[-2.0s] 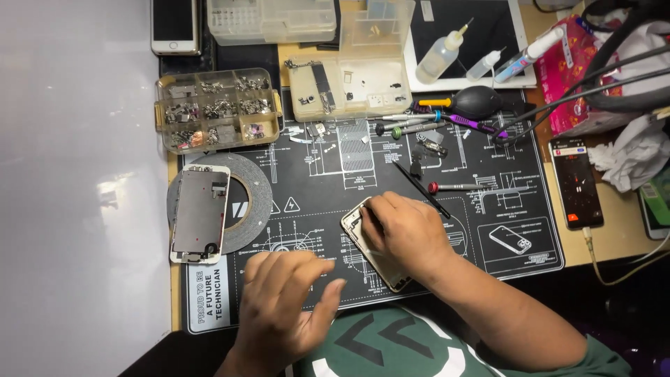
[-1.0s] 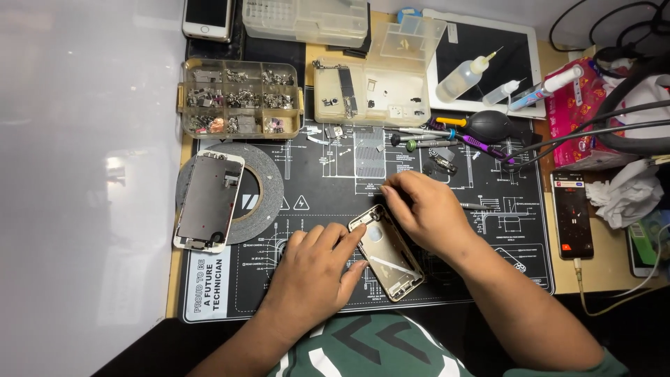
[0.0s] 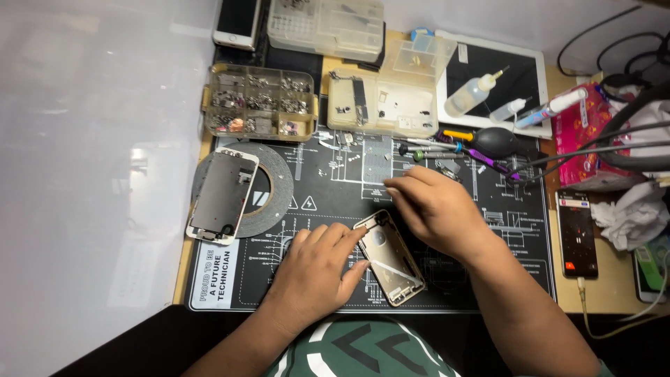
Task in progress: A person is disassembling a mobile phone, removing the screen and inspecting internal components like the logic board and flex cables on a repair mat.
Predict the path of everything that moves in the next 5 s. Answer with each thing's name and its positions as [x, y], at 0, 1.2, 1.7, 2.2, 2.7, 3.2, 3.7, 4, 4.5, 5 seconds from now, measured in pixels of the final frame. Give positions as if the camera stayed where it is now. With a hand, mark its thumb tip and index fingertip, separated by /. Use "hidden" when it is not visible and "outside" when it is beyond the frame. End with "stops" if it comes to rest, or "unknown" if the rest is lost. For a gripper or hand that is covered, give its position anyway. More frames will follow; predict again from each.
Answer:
left hand: [366, 263]/[364, 230] [373, 231]/[365, 233] [372, 231]/[364, 233] [372, 230]/[367, 232] [372, 226]/[368, 229] [356, 216]/[364, 213] [352, 232]/[362, 198] [349, 235]/[363, 197] [366, 235]/[372, 226] [366, 235]/[371, 225]
right hand: [392, 192]/[386, 184] [413, 250]/[409, 241] [412, 250]/[408, 241] [410, 250]/[407, 241] [412, 251]/[408, 243] [409, 253]/[402, 243] [376, 242]/[366, 228] [385, 239]/[374, 229] [399, 226]/[392, 224] [399, 218]/[393, 219]

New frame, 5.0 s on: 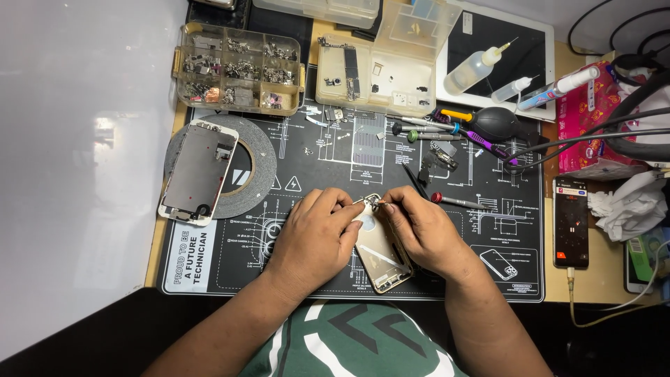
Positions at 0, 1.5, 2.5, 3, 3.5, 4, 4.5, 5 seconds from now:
gold phone back housing: [380, 245] [388, 243] [393, 225] [392, 216] stops
thin black flex cable: [374, 206] [396, 224] stops
silver precision tool with red cap: [459, 201] [459, 201] [456, 201] [433, 245] [391, 243] [392, 241] [382, 231] [391, 237]
left hand: [354, 220]/[360, 209] [375, 237]/[369, 199] [369, 253]/[358, 191] [385, 249]/[356, 193] [368, 260]/[354, 202] [368, 255]/[355, 207] stops
right hand: [389, 203]/[383, 203] [406, 226]/[404, 223] [459, 206]/[456, 200] [421, 253]/[430, 251] [390, 246]/[388, 235] [389, 245]/[388, 234] [385, 243]/[387, 229] [381, 236]/[394, 238]

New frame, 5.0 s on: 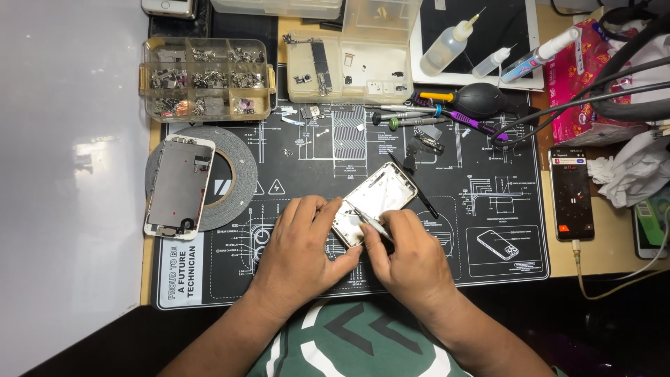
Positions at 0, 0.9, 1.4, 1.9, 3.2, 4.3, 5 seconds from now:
gold phone back housing: [374, 204] [373, 203] [373, 205] [373, 236] [345, 228] [363, 221] [369, 195]
silver precision tool with red cap: [379, 228] [379, 229] [381, 229] [386, 175] hidden [472, 168] [369, 237]
black spudger stick: [415, 186] [415, 186] [415, 186] [415, 186] [415, 186] [457, 164] [463, 169]
black charging port flex assembly: [421, 147] [421, 147] [421, 147] [421, 147] [421, 147] [443, 148] [444, 150]
left hand: [357, 243]/[338, 201] [357, 248]/[339, 202] [358, 248]/[338, 200] [348, 268]/[342, 219] [319, 258]/[312, 196] [339, 258]/[330, 191] [361, 243]/[330, 203]
right hand: [368, 228]/[382, 229] [373, 232]/[388, 238] [377, 231]/[387, 233] [394, 185]/[385, 170] [365, 190]/[344, 152] [475, 178]/[484, 175] [369, 238]/[369, 232]

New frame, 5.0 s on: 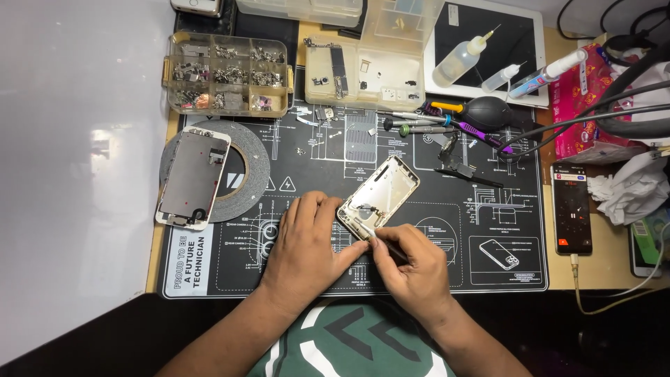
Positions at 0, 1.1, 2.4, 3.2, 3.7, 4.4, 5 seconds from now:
thin black flex cable: [366, 207] [366, 207] [366, 207] [366, 207] [366, 207] [376, 217] [312, 158]
silver precision tool with red cap: [377, 239] [379, 232] [374, 229] [389, 237] [415, 238] [424, 229] [424, 228]
left hand: [367, 245]/[339, 203] [365, 239]/[343, 207] [366, 240]/[343, 206] [365, 240]/[342, 206] [366, 242]/[342, 202] [360, 213]/[363, 209] [289, 156]/[290, 153]
right hand: [377, 240]/[377, 234] [377, 232]/[377, 230] [378, 229]/[386, 240] [381, 237]/[389, 238] [405, 236]/[417, 245] [421, 227]/[427, 233] [424, 227]/[429, 232]

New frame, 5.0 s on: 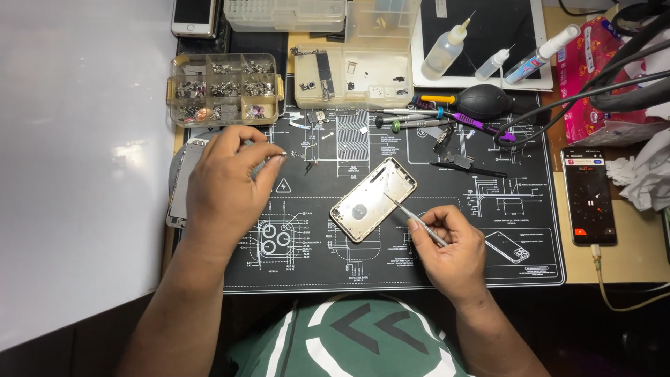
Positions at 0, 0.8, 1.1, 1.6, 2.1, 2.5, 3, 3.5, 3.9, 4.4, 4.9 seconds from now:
thin black flex cable: [299, 159] [291, 142] [291, 142] [285, 141] stops
silver precision tool with red cap: [419, 222] [418, 222] [418, 222] [407, 225] [368, 164] [366, 168] [424, 178] [394, 176] [380, 168] [381, 174] [377, 169]
left hand: [278, 159]/[279, 156] [274, 161]/[276, 158] [275, 166]/[272, 155] [284, 182]/[289, 179] [308, 149]/[320, 146] [317, 161]/[332, 159] [306, 156]/[325, 147] [332, 165]/[331, 149] [342, 163]/[343, 163] [352, 158]/[355, 163] [337, 148]/[343, 155]
right hand: [418, 222]/[424, 226] [417, 221]/[424, 225] [417, 220]/[423, 224] [403, 225]/[412, 228] [365, 168]/[377, 167] [362, 171]/[373, 169] [413, 178]/[422, 181] [391, 172]/[395, 184] [387, 170]/[390, 183] [379, 172]/[383, 186] [390, 169]/[390, 186]

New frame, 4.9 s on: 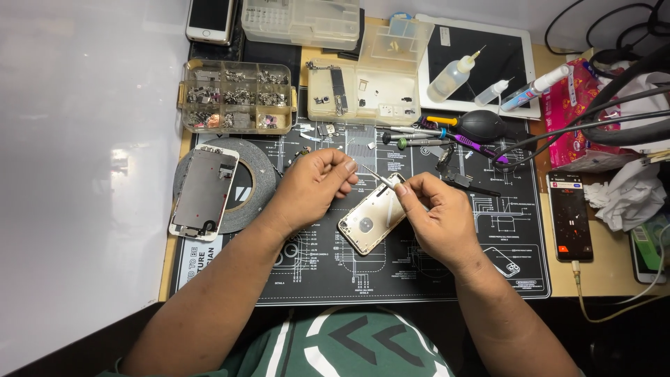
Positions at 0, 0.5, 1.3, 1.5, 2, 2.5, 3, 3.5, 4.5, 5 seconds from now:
silver precision tool with red cap: [389, 183] [401, 184] [439, 202] [460, 204] [456, 218] stops
left hand: [350, 161]/[354, 168] [319, 160]/[314, 165] [318, 156]/[319, 157] [340, 176]/[333, 175] [373, 242]/[364, 186] [346, 236]/[353, 165] [343, 239]/[355, 168] [336, 243]/[343, 185] [326, 245]/[347, 208] [319, 245]/[341, 201]
right hand: [402, 184]/[401, 201] [412, 178]/[402, 204] [450, 202]/[440, 220] [473, 211]/[469, 218] [454, 217]/[461, 222] stops

